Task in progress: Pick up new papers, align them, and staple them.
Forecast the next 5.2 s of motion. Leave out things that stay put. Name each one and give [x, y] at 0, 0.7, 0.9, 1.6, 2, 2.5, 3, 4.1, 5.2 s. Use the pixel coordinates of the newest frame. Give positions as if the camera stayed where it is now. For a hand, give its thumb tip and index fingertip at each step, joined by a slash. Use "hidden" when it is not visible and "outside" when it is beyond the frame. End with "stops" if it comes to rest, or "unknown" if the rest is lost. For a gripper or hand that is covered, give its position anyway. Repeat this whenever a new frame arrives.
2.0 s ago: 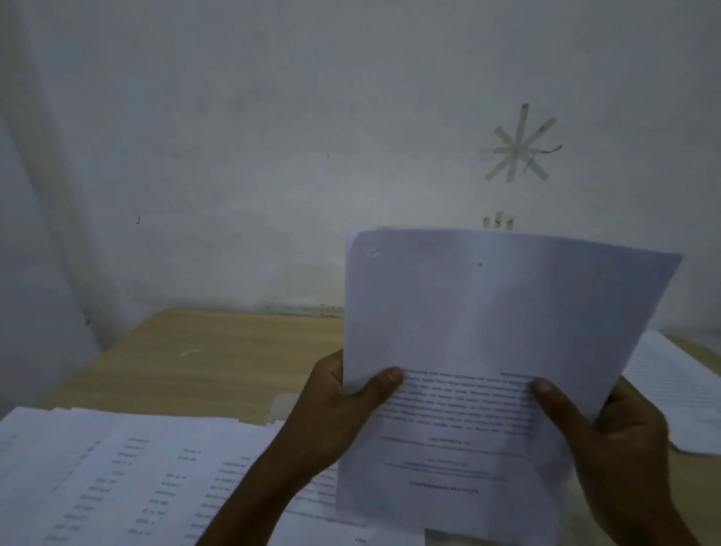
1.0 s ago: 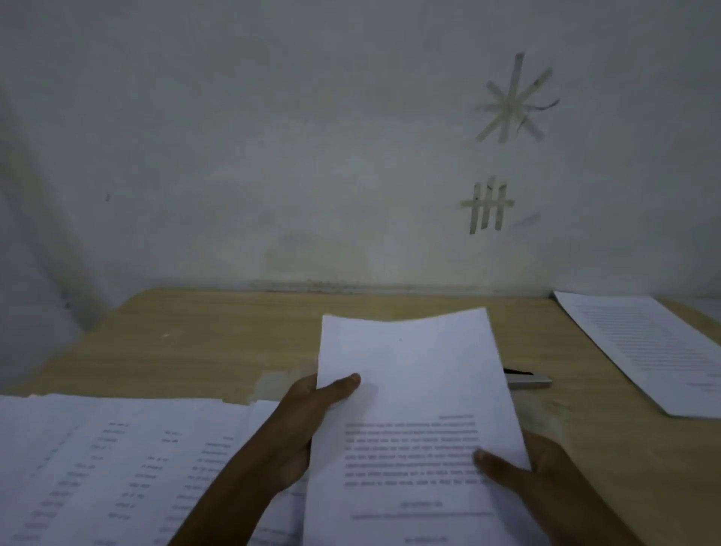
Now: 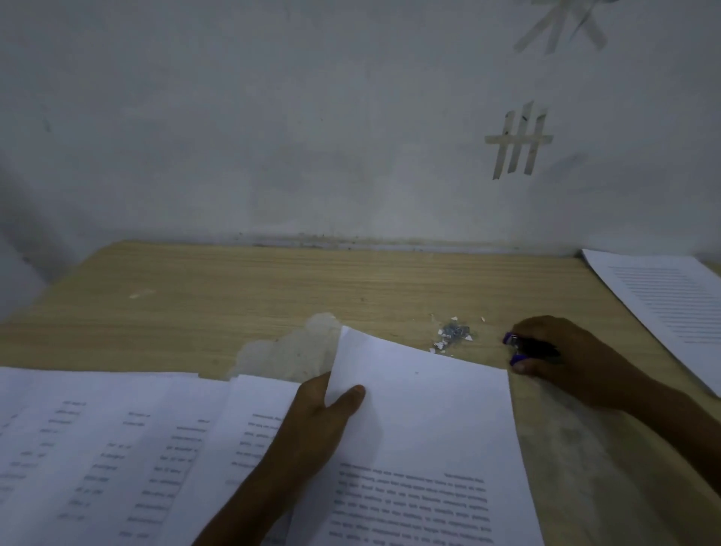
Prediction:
silver and purple stapler: [534, 350] [391, 320] [377, 322] [371, 334] [372, 334] [377, 334] stops
right hand: [510, 365]/[508, 338] [374, 344]/[353, 312] [363, 346]/[342, 319] [356, 363]/[347, 349] [353, 364]/[349, 350] [357, 366]/[358, 351] [358, 368]/[357, 354] [353, 366]/[364, 360] [362, 370]/[360, 347]

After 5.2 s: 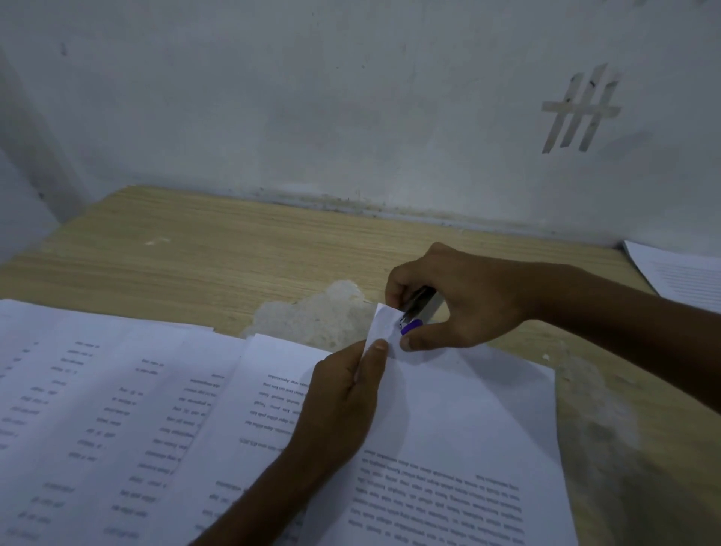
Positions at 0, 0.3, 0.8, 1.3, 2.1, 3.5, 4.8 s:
printed paper set with bold title: [447, 450] [447, 453] [451, 459] [452, 461] [471, 470] [474, 462] [468, 470]
silver and purple stapler: [417, 310] [416, 307] [420, 309] [524, 297] hidden [579, 353] [579, 353]
small metal staple: hidden hidden [400, 329] [394, 327] [405, 330] [406, 338] [398, 346]
left hand: [380, 337]/[400, 355] [387, 346]/[408, 359] [379, 342]/[401, 370] [377, 340]/[395, 337] [385, 340]/[388, 325] [393, 351]/[399, 350] [372, 332]/[387, 358]
right hand: [392, 341]/[390, 317] [391, 324]/[396, 324] [410, 297]/[409, 314] [498, 314]/[497, 300] [460, 354]/[459, 322] [468, 350]/[455, 326] [404, 354]/[402, 343]

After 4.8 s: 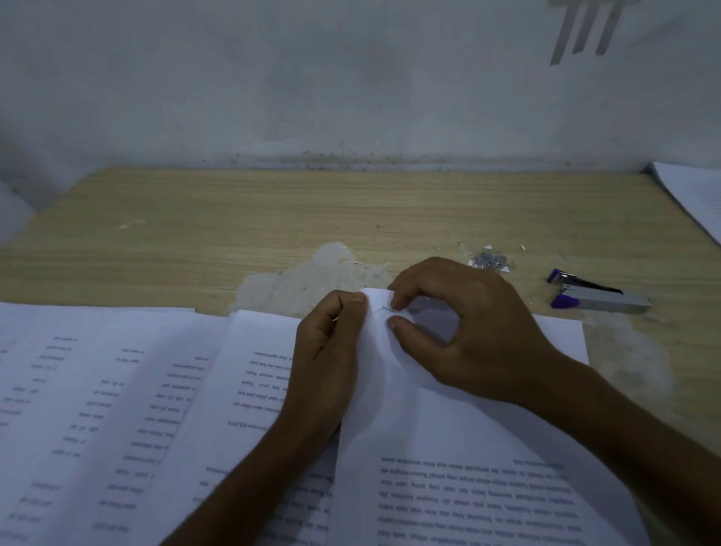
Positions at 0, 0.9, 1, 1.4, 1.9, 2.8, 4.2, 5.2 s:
printed paper set with bold title: [473, 437] [473, 446] [474, 447] [479, 445] [484, 445] [486, 453] [480, 451] [480, 453]
silver and purple stapler: [595, 295] [595, 295] [595, 295] [595, 295] [595, 295] [595, 295] [449, 276] [405, 294]
left hand: [358, 296]/[376, 323] [356, 297]/[368, 330] [356, 297]/[368, 331] [359, 294]/[373, 339] [374, 302]/[393, 320] [372, 301]/[393, 316] [372, 300]/[388, 310] [376, 299]/[383, 327]
right hand: [393, 316]/[392, 304] [394, 317]/[395, 314] [399, 312]/[401, 311] [474, 259]/[478, 260] [488, 259]/[482, 252] [538, 265]/[532, 244] [422, 297]/[391, 257] [381, 322]/[377, 289]

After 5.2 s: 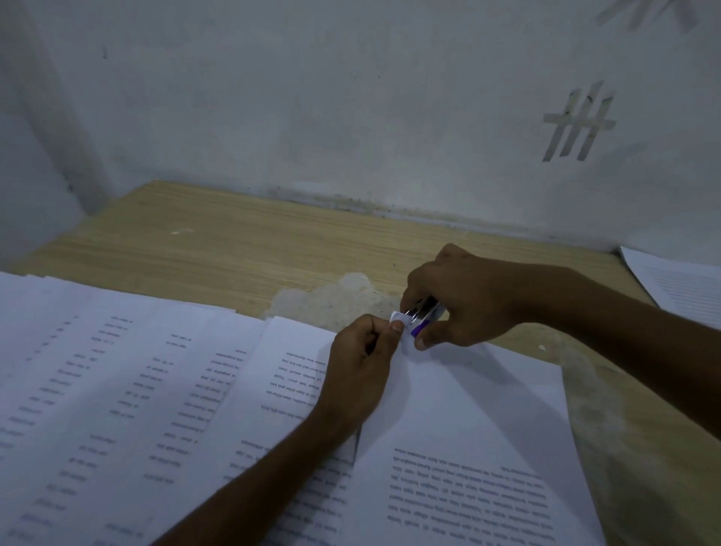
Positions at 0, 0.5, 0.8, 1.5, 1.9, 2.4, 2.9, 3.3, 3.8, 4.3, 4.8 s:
printed paper set with bold title: [471, 453] [473, 452] [472, 455] [475, 460] [472, 458] [467, 450] [476, 451] [487, 441] [479, 438] [488, 431] [486, 411]
silver and purple stapler: [425, 315] [430, 315] [425, 313] [419, 319] [431, 313] [421, 289] [426, 296] stops
left hand: [398, 319]/[399, 343] [397, 317]/[398, 325] [397, 317]/[398, 327] [400, 320]/[397, 331] [392, 319]/[393, 331] [382, 315]/[386, 311] [387, 310]/[393, 309] [423, 338]/[429, 340] [422, 360]/[433, 356] [415, 345]/[417, 304] [411, 340]/[412, 321]
right hand: [402, 336]/[397, 312] [407, 339]/[404, 312] [399, 336]/[397, 311] [398, 332]/[401, 322] [412, 335]/[400, 315] [410, 303]/[404, 285] [443, 346]/[427, 314] [509, 328]/[498, 318] [495, 353]/[489, 340] [489, 328]/[481, 316] [522, 259]/[585, 196]

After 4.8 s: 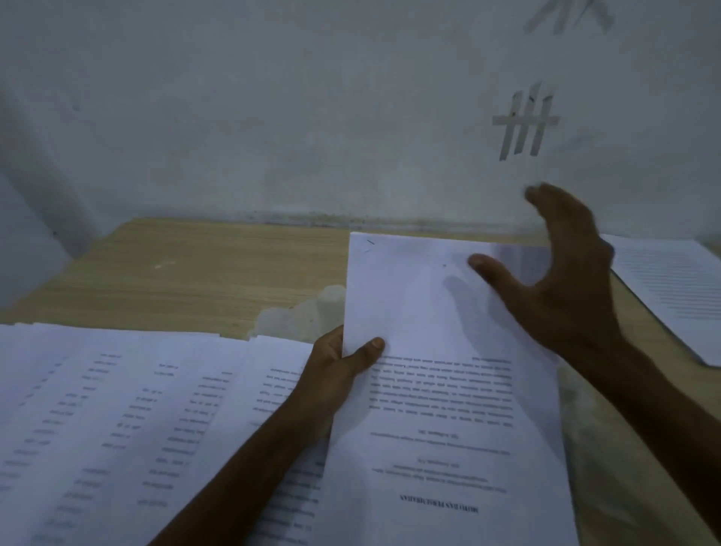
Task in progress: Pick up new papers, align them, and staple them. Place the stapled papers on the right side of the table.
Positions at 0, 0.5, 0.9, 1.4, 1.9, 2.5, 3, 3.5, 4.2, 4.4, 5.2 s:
printed paper set with bold title: [447, 400] [438, 400] [453, 395] [618, 346] outside [709, 311] [709, 310] [680, 290] stops
printed paper set with dense paragraphs: [242, 439] [242, 439] [242, 439] [242, 439] [242, 439] [242, 439] [242, 439] [242, 439] [242, 439] [286, 485] [321, 465]
left hand: [382, 343]/[385, 326] [370, 333]/[376, 324] [387, 334]/[385, 316] [535, 295]/[532, 287] [654, 299]/[648, 292] [634, 290]/[646, 278] [647, 283]/[630, 255] [551, 279]/[554, 262] [275, 364]/[284, 336] [258, 380]/[259, 342] [262, 345]/[250, 304]
right hand: [471, 257]/[522, 193] [489, 353]/[493, 336] [498, 353]/[509, 332] [648, 299]/[666, 280] outside outside outside [600, 296]/[607, 268] [359, 390]/[381, 381] [355, 397]/[373, 345] [365, 372]/[385, 329]

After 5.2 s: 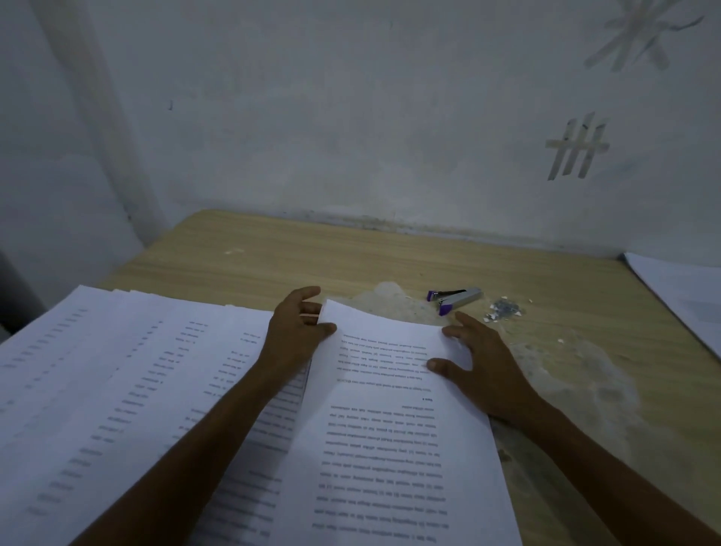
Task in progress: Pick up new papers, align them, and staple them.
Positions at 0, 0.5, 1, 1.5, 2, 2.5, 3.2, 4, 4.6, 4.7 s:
silver and purple stapler: [453, 299] [453, 299] [453, 299] [453, 299] [453, 299] [453, 299] [453, 299] [457, 299] [452, 279] [454, 277]
printed paper set with dense paragraphs: [389, 433] [405, 393] [464, 258] [477, 277] [476, 274] [475, 307] [449, 408] [459, 415] stops
left hand: [333, 326]/[322, 290] [342, 275]/[344, 248] [420, 232]/[420, 217] [434, 288]/[435, 276] [434, 299]/[436, 285] [441, 309]/[443, 297] [418, 320]/[413, 323] [414, 322]/[408, 314] stops
right hand: [424, 358]/[440, 323] [470, 328]/[475, 311] [578, 225]/[602, 209] [571, 285]/[596, 272] [556, 304]/[580, 285] [555, 314]/[558, 300] [539, 457]/[504, 424] [454, 307]/[436, 273] [443, 287]/[427, 264] [444, 285]/[423, 265]

